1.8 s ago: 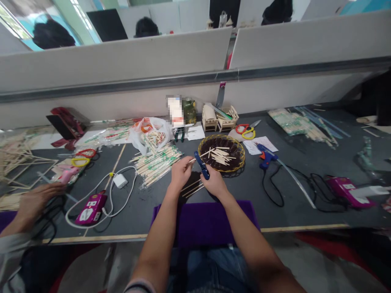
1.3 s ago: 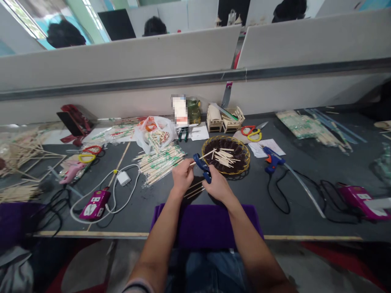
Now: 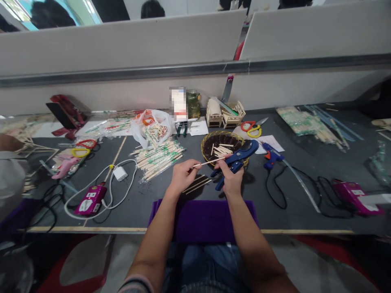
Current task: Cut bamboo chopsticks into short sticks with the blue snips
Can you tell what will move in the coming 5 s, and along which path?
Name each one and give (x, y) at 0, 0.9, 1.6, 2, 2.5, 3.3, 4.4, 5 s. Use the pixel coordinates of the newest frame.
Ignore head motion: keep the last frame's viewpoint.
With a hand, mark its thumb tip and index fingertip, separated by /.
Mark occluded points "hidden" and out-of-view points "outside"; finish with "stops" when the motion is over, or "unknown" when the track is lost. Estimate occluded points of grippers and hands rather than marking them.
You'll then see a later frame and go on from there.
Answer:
blue snips: (235, 160) (237, 160) (211, 163) (201, 166) (202, 166) (202, 171) stops
bare bamboo chopstick: (211, 161) (212, 164) (199, 150) (197, 150) (203, 155) (205, 166) (203, 159) (208, 164)
short bamboo stick: hidden hidden (181, 158) (182, 158) (185, 162) (185, 169) stops
left hand: (199, 166)/(201, 167) (200, 169)/(205, 170) (193, 160)/(192, 159) (192, 160)/(193, 159) (197, 163)/(195, 164) (195, 168)/(197, 171) (198, 164)/(197, 167) (196, 168)/(196, 171)
right hand: (220, 159)/(224, 157) (222, 159)/(226, 158) (209, 171)/(211, 157) (205, 175)/(206, 159) stops

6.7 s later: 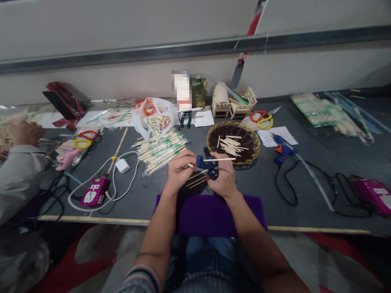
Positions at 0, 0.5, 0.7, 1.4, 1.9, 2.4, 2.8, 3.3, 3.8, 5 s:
bare bamboo chopstick: (214, 160) (213, 159) (213, 161) (213, 162) (212, 157) (209, 154) (209, 154) (209, 155) (208, 153) (211, 156)
right hand: (208, 170)/(209, 153) (207, 170)/(209, 154) (208, 170)/(209, 154) (209, 172)/(206, 162) (208, 171)/(207, 168) (207, 170)/(207, 169) (208, 170)/(207, 169) (208, 170)/(206, 160) (208, 169)/(208, 156) (208, 170)/(208, 156)

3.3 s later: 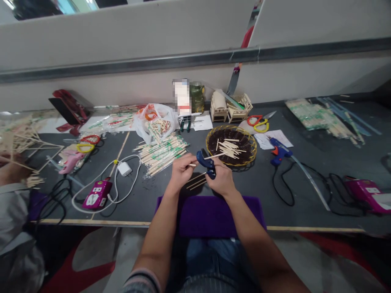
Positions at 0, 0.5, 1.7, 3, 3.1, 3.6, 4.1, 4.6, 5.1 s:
blue snips: (206, 164) (206, 162) (207, 164) (207, 163) (206, 161) (202, 158) (203, 158) (225, 159) (229, 160)
bare bamboo chopstick: (209, 157) (208, 155) (211, 158) (210, 157) (208, 155) (205, 149) hidden hidden hidden
short bamboo stick: (192, 165) (193, 164) (193, 164) (193, 162) (193, 161) (192, 158) (193, 155) (199, 160) hidden
left hand: (198, 161)/(202, 166) (200, 159)/(198, 168) (200, 162)/(202, 164) (201, 160)/(201, 162) (199, 160)/(202, 161) (194, 157)/(200, 155) (193, 155)/(198, 155) (196, 165)/(199, 162) (191, 143)/(192, 142)
right hand: (208, 172)/(206, 162) (208, 171)/(208, 158) (208, 172)/(208, 158) (207, 170)/(205, 168) (206, 169)/(205, 166) (203, 164)/(204, 165) (203, 166)/(204, 166) (221, 158)/(218, 154) (227, 158)/(222, 152)

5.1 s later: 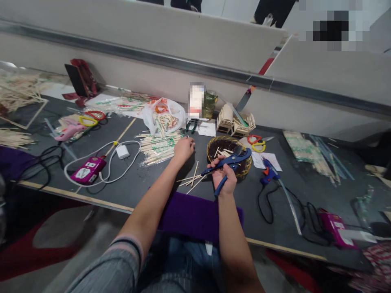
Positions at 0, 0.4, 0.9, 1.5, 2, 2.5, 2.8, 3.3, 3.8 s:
blue snips: (227, 165) (233, 164) (240, 167) (229, 164) (227, 165) (206, 167) (197, 169) (197, 180) (197, 180)
pair of bamboo chopsticks: hidden hidden hidden hidden hidden hidden (173, 150) (193, 155) (191, 150)
clear chopstick wrapper: hidden hidden hidden hidden hidden hidden (173, 150) (193, 155) (190, 150)
left hand: (193, 144)/(193, 143) (190, 140)/(192, 139) (211, 156)/(207, 156) (193, 183)/(198, 182) (197, 172)/(197, 173) (177, 155)/(179, 155) (177, 152)/(178, 154) (193, 156)/(196, 156) (188, 153)/(193, 156)
right hand: (225, 164)/(221, 158) (232, 163)/(228, 158) (234, 164)/(233, 158) (222, 165)/(221, 157) (221, 164)/(220, 158) (198, 174)/(203, 160) (194, 177)/(199, 166) (202, 164)/(203, 156) (189, 150)/(186, 153)

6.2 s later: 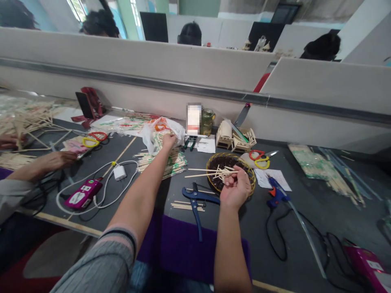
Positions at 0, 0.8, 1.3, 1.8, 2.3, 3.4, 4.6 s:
pair of bamboo chopsticks: (209, 173) (219, 203) (181, 202) (184, 181) (159, 200) stops
pair of bamboo chopsticks: hidden hidden (163, 165) (162, 171) (168, 182) (190, 180) (166, 196)
left hand: (177, 139)/(178, 138) (174, 169)/(173, 169) (173, 167)/(174, 168) (166, 150)/(168, 149) (194, 171)/(195, 170) (188, 172)/(194, 172) (171, 174)/(170, 172)
right hand: (242, 169)/(236, 168) (252, 172)/(241, 174) (193, 185)/(186, 184) (168, 200)/(163, 198) (194, 168)/(191, 164) (210, 171)/(206, 170) (189, 175)/(190, 177)

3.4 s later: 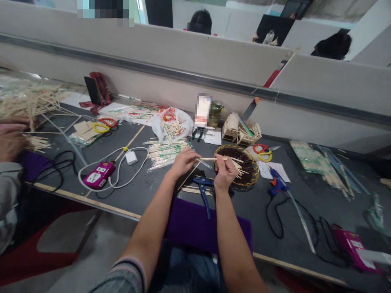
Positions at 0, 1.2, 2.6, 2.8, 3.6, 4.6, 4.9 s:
pair of bamboo chopsticks: (208, 160) (187, 172) stops
pair of bamboo chopsticks: hidden (173, 156) (185, 150) (196, 152) (211, 160) (191, 175) (189, 178)
left hand: (197, 159)/(202, 159) (178, 161)/(178, 160) (190, 148)/(191, 148) (197, 152)/(197, 154) (197, 163)/(204, 163) (177, 159)/(176, 157) (177, 158)/(176, 159)
right hand: (220, 157)/(215, 156) (198, 161)/(197, 164) (204, 159)/(203, 154) (204, 159)/(203, 154) unknown

